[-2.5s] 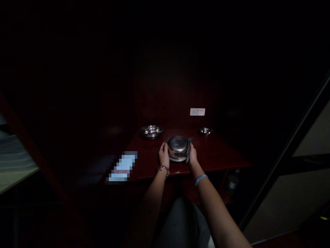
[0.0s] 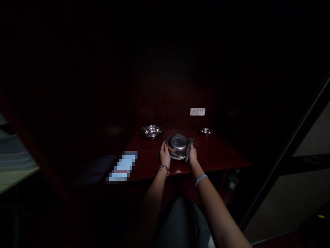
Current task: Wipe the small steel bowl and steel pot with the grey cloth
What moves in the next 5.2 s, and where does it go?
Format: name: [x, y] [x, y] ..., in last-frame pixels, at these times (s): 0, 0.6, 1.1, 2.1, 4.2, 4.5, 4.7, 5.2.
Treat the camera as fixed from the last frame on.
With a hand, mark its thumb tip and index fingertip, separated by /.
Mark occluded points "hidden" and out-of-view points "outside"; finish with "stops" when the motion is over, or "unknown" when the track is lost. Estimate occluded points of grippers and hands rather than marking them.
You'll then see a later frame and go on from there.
left hand: [166, 145]/[167, 141] [163, 146]/[164, 143] [167, 146]/[169, 144] [165, 146]/[167, 146] [169, 145]/[172, 145] [167, 145]/[169, 143] [165, 145]/[167, 142] [168, 145]/[171, 147]

